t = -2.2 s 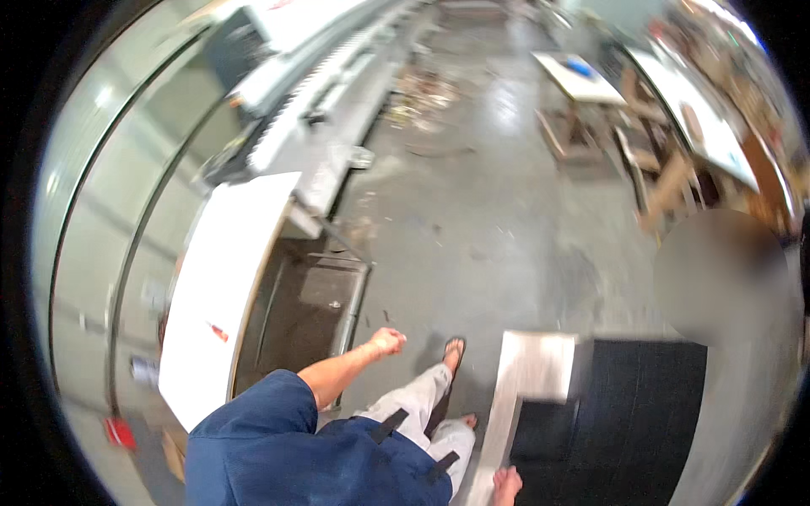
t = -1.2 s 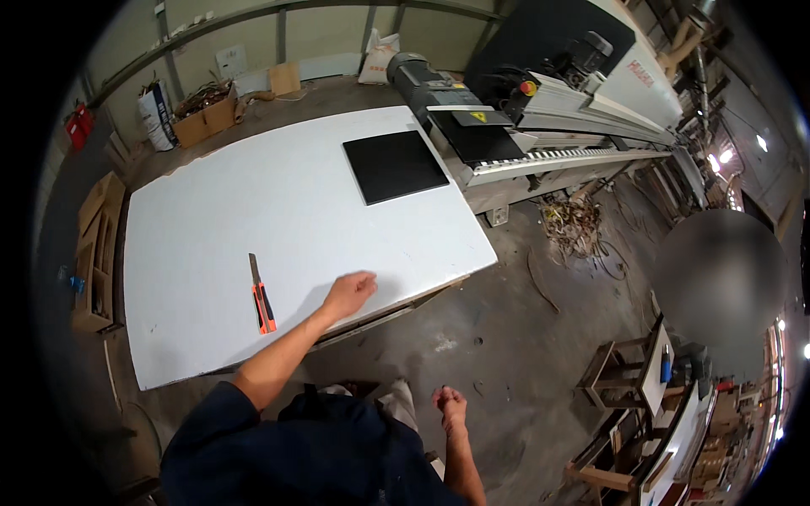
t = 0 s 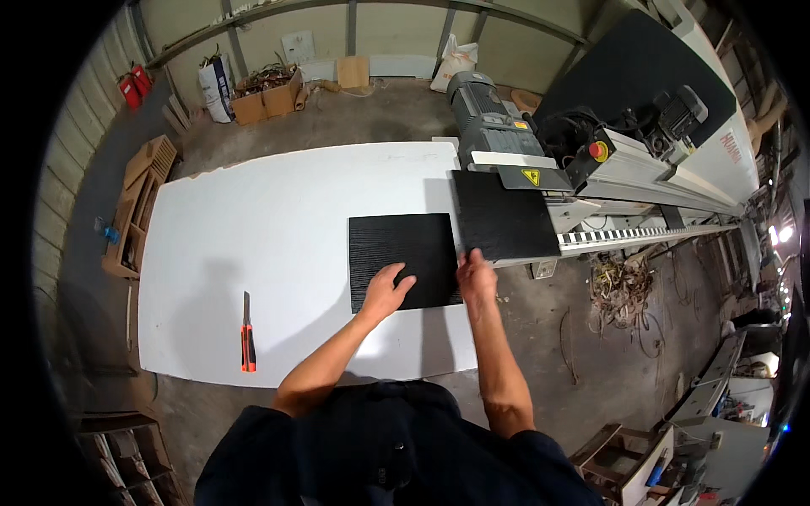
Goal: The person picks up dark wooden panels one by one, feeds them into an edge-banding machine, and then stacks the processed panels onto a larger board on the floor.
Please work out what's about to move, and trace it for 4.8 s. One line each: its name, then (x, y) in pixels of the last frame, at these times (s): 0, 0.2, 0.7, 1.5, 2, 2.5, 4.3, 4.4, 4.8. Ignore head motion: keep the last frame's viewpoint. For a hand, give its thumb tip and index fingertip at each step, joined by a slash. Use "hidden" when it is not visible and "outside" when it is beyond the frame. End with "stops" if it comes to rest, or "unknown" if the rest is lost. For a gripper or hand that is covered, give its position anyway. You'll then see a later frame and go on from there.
black wood-grain panel: (404, 261) (378, 256) hidden hidden hidden hidden hidden hidden hidden
black wood-grain panel: (504, 215) (449, 251) (407, 267) (397, 262) (397, 260) (399, 260) hidden hidden hidden
black wood-grain panel: (672, 216) (672, 216) (672, 216) (672, 216) (672, 216) (672, 216) (400, 265) (397, 266) (394, 269)
left hand: (412, 281)/(401, 260) (418, 279)/(414, 271) (371, 314)/(360, 277) (358, 311)/(349, 286) (356, 313)/(350, 289) (354, 312)/(348, 291) (364, 277)/(368, 266) (360, 277)/(364, 267) (358, 317)/(349, 279)
right hand: (476, 250)/(468, 254) (413, 301)/(404, 308) (461, 312)/(475, 289) (450, 307)/(460, 296) (452, 308)/(461, 297) (450, 309)/(460, 294) (480, 294)/(480, 293) (475, 297)/(476, 292) (452, 314)/(462, 292)

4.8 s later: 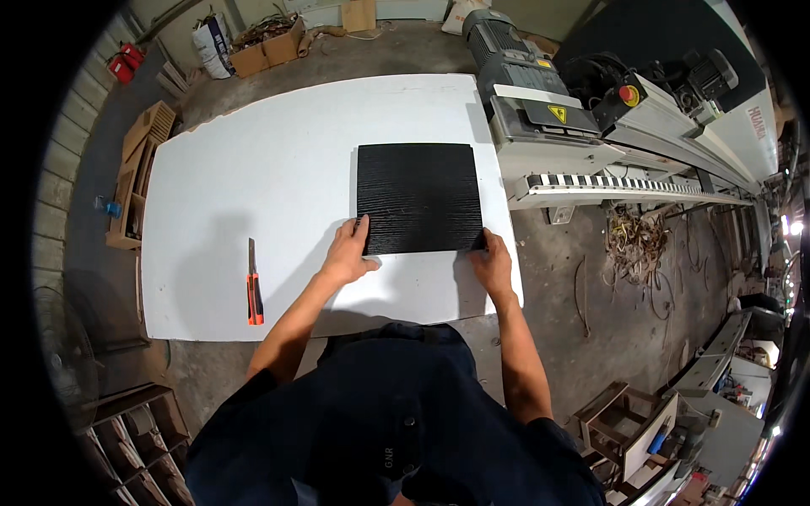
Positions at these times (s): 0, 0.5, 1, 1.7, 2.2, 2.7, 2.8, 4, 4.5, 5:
black wood-grain panel: hidden hidden (680, 174) (680, 174) (680, 174) (680, 174) (680, 174) (680, 174) (516, 151) (429, 195)
left hand: (373, 257)/(363, 216) (369, 252)/(363, 215) (368, 252)/(362, 216) (364, 254)/(359, 220) (362, 224)/(351, 202) (349, 228)/(340, 208) (349, 228)/(341, 208) (344, 227)/(332, 208) (418, 213)/(414, 199) (372, 221)/(376, 205)
right hand: (474, 254)/(485, 230) (475, 246)/(485, 231) (474, 245)/(484, 235) (475, 247)/(483, 236) (471, 222)/(472, 227) (462, 234)/(466, 235) (463, 234)/(465, 235) (531, 182)/(509, 186) (466, 191)/(462, 194) (493, 235)/(490, 233)

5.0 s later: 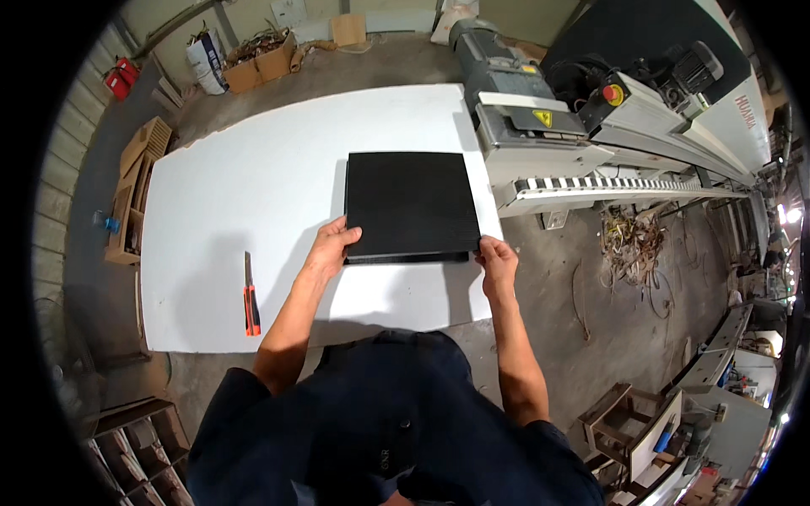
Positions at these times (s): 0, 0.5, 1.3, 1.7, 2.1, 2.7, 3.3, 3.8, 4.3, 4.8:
black wood-grain panel: hidden hidden hidden (682, 166) (682, 166) (682, 166) (682, 166) (682, 166) (682, 166) (533, 136)
left hand: (362, 232)/(367, 216) (357, 267)/(347, 225) (356, 268)/(346, 229) (349, 243)/(338, 221) (345, 245)/(340, 225) (340, 245)/(333, 226) (336, 252)/(330, 236) (335, 258)/(332, 242) (331, 248)/(324, 234) (388, 234)/(385, 217)
right hand: (482, 241)/(480, 240) (463, 264)/(472, 246) (466, 263)/(474, 251) (466, 244)/(466, 248) (460, 244)/(461, 248) (458, 243)/(459, 244) (460, 246)/(460, 245) (481, 238)/(473, 242) (547, 184)/(536, 198) (500, 176)/(499, 185)

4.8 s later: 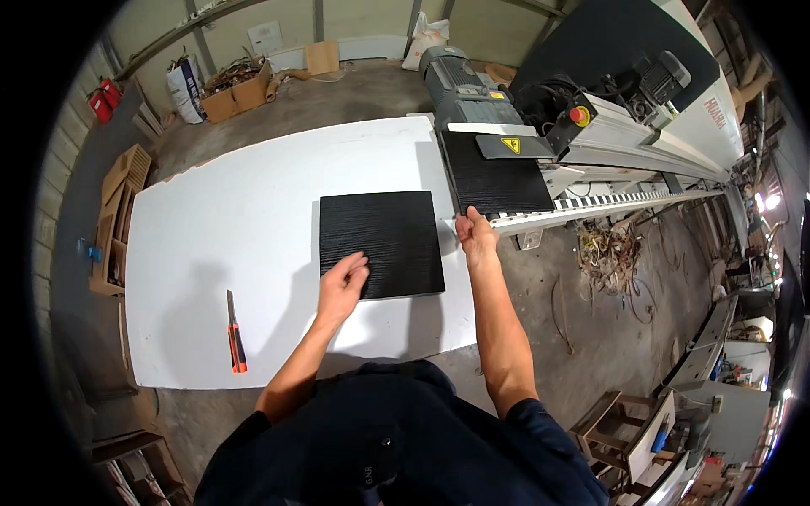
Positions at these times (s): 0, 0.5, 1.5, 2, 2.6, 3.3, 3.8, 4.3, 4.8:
black wood-grain panel: (496, 175) (413, 236) (352, 271) (371, 251) (417, 242) (434, 331) (556, 445) (583, 463) (573, 398)
left hand: (365, 270)/(361, 254) (399, 249)/(401, 233) (338, 301)/(325, 268) (338, 289)/(310, 259) (350, 268)/(347, 263) (405, 310)/(401, 294) (363, 296)/(358, 250) (359, 292)/(341, 244) (358, 288)/(347, 254)
right hand: (472, 206)/(471, 215) (447, 260)/(442, 262) (441, 293)/(449, 279) (437, 284)/(446, 278) (447, 276)/(457, 274) (483, 342)/(475, 348) (472, 311)/(483, 289) (470, 308)/(493, 275) (478, 305)/(497, 280)

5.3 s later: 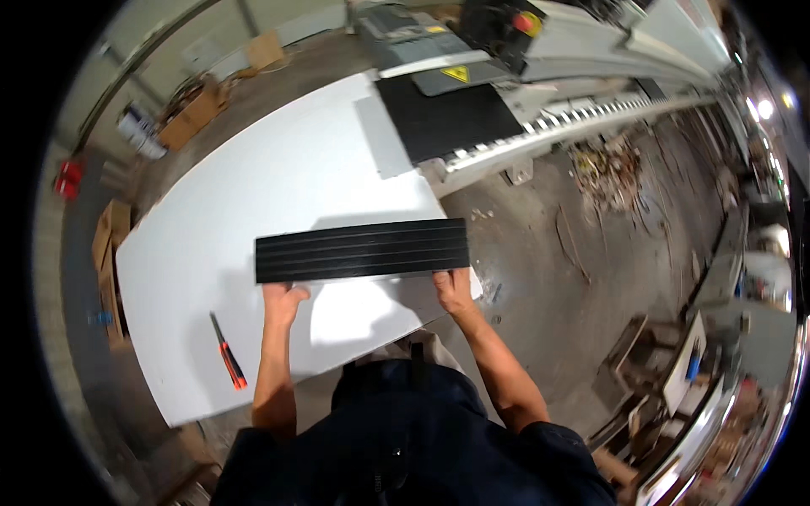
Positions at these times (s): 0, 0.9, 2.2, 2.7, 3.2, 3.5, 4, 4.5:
black wood-grain panel: (363, 253) (457, 460) (408, 494) (406, 499) (404, 505) stops
left hand: (299, 288)/(294, 257) (467, 428)/(476, 395) (435, 491)/(436, 478) (431, 498)/(431, 484) outside/(426, 495) (424, 505)/(424, 495) (426, 504)/(430, 487) (435, 425)/(432, 418)
right hand: (428, 273)/(443, 234) (452, 488)/(454, 474) (388, 501)/(381, 493) (377, 494)/(377, 487) (374, 501)/(373, 492) (370, 499)/(371, 490) (367, 497)/(369, 484) (356, 475)/(351, 466)

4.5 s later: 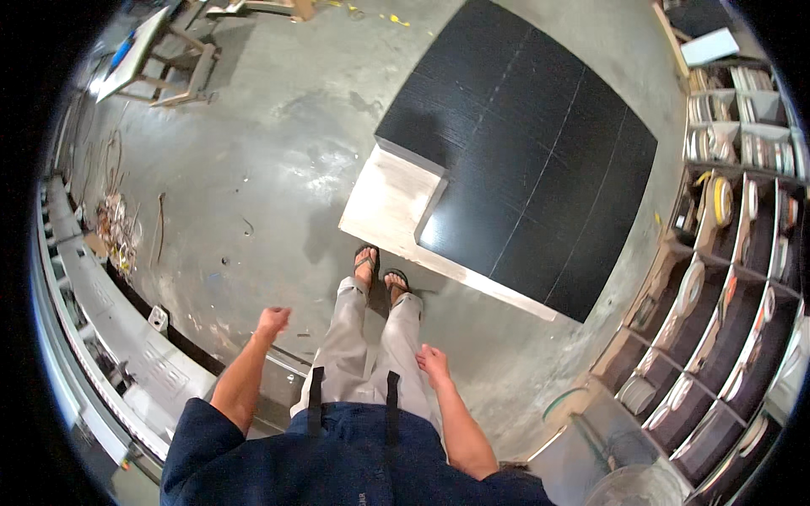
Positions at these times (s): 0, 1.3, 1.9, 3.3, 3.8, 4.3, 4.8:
black wood-grain panel: hidden (162, 455) (162, 455) (215, 458) (224, 462) (218, 463) (223, 468)
left hand: (291, 309)/(289, 315) (241, 450)/(240, 442) (179, 456)/(182, 451) (238, 467)/(238, 473) (249, 460)/(249, 466) (250, 465)/(248, 471) (255, 468)/(255, 478)
right hand: (422, 343)/(419, 346) (297, 335)/(303, 337) (219, 354)/(225, 352) (190, 425)/(186, 426) (195, 434)/(190, 429) (194, 425)/(190, 427) (181, 449)/(186, 445)

